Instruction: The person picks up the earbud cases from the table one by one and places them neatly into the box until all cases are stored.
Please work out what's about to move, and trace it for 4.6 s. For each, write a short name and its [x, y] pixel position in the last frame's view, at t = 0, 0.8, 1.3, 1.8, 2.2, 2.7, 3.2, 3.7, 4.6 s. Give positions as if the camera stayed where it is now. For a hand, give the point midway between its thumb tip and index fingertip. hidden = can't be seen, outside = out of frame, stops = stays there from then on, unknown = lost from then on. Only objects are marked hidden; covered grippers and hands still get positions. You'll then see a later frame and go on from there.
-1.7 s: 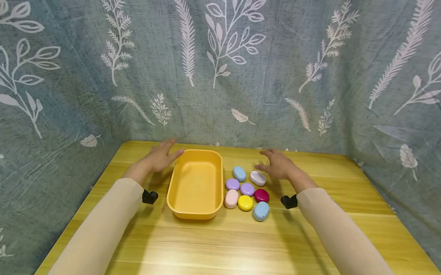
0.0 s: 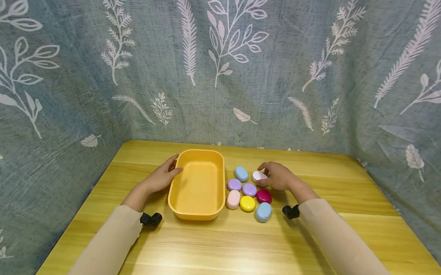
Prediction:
white oval earbud case: [260, 178] [261, 177] [262, 174] [255, 172] [248, 172] [239, 174] [230, 176] [223, 179] [215, 187]
right hand: [261, 175] [261, 174] [262, 173] [255, 172] [248, 172] [240, 173] [231, 175] [225, 178] [217, 186]

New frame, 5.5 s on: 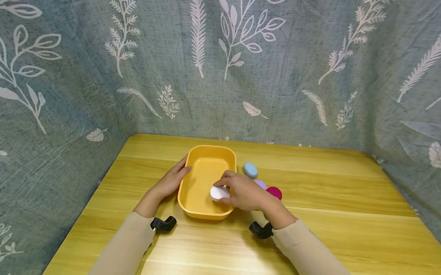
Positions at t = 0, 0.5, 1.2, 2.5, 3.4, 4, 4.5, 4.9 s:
white oval earbud case: [220, 193] [218, 198] [217, 201] stops
right hand: [221, 192] [220, 197] [220, 200] [220, 196] [228, 189] [237, 189] [243, 188] [245, 189]

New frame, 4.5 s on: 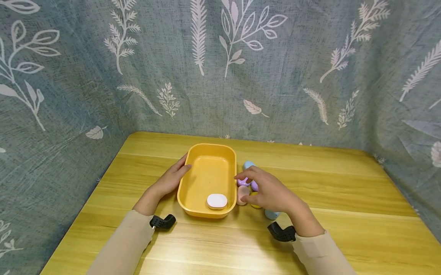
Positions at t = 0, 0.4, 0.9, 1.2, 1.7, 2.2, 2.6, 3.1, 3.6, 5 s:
right hand: [242, 187] [245, 188] [245, 191] [244, 193] [243, 196] [241, 198] [241, 199] [241, 199] [243, 194] [247, 187]

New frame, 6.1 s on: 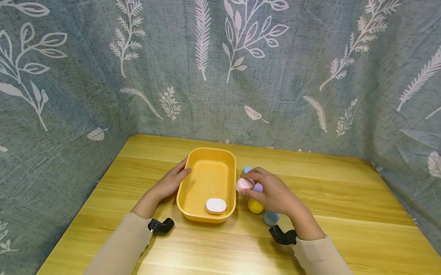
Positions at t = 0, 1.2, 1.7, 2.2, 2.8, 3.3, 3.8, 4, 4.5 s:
pale pink oval earbud case: [245, 186] [237, 184] [232, 183] [227, 183] [223, 183] [219, 185] stops
right hand: [245, 183] [237, 181] [231, 180] [228, 181] [222, 182] [218, 183] stops

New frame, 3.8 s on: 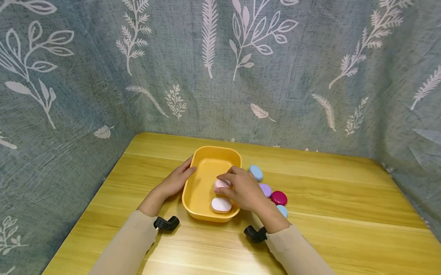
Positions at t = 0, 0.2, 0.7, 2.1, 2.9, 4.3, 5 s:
right hand: [222, 183] [221, 183] [222, 184] [222, 185] [222, 184] [226, 182] [235, 178]

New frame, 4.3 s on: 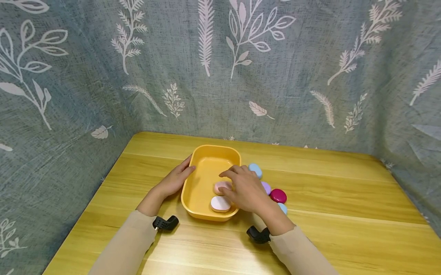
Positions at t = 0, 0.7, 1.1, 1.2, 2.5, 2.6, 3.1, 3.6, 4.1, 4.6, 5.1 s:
right hand: [225, 181] [234, 177] [242, 171] [245, 169] [247, 178] [246, 179] [246, 180] [246, 181] [245, 180] [246, 177] [249, 173]

